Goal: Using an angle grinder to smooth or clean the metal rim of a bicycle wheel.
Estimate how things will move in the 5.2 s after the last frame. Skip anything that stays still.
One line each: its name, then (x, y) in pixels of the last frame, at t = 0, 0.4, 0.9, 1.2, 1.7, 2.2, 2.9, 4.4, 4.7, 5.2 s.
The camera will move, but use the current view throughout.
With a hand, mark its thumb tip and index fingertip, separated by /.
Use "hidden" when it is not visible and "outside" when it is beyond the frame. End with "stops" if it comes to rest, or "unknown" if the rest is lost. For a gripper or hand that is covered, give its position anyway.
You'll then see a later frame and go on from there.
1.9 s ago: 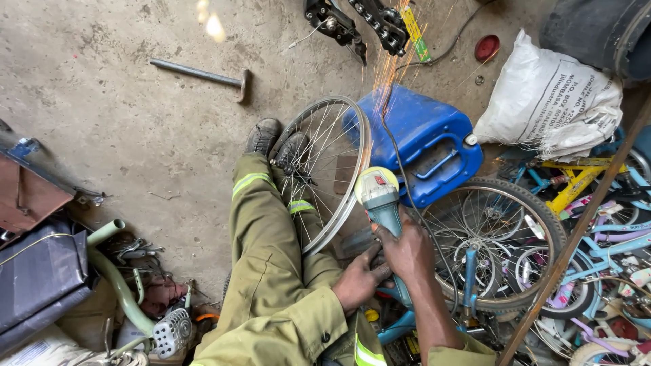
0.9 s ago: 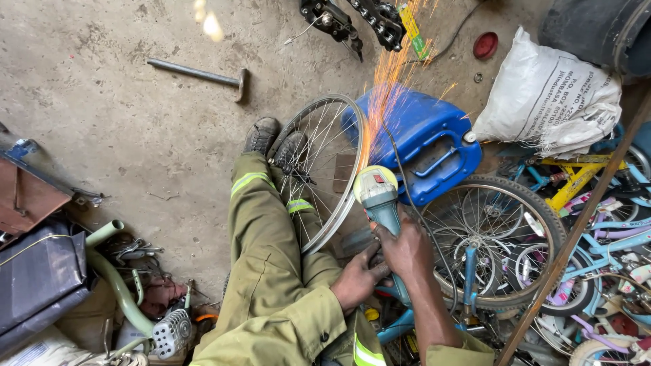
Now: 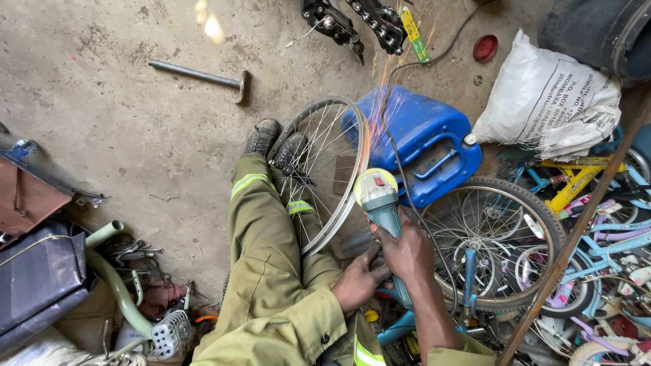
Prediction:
teal angle grinder with yellow disc: (382, 216) (383, 215) (383, 213) (385, 214) (384, 214) (384, 216) (383, 214) (383, 213) (391, 217) (422, 228)
left hand: (391, 268)/(393, 252) (392, 267)/(392, 250) (392, 265)/(393, 248) (393, 267)/(390, 248) (390, 269)/(386, 245) (391, 271)/(386, 247) (390, 268)/(388, 246) (391, 266)/(388, 245) (382, 267)/(380, 248) (294, 241)/(292, 230)
right hand: (377, 230)/(397, 213) (378, 230)/(394, 212) (378, 229)/(395, 210) (381, 228)/(398, 212) (378, 229)/(394, 213) (379, 231)/(396, 215) (378, 229)/(396, 210) (378, 228)/(392, 209) (385, 232)/(394, 211) (417, 245)/(437, 226)

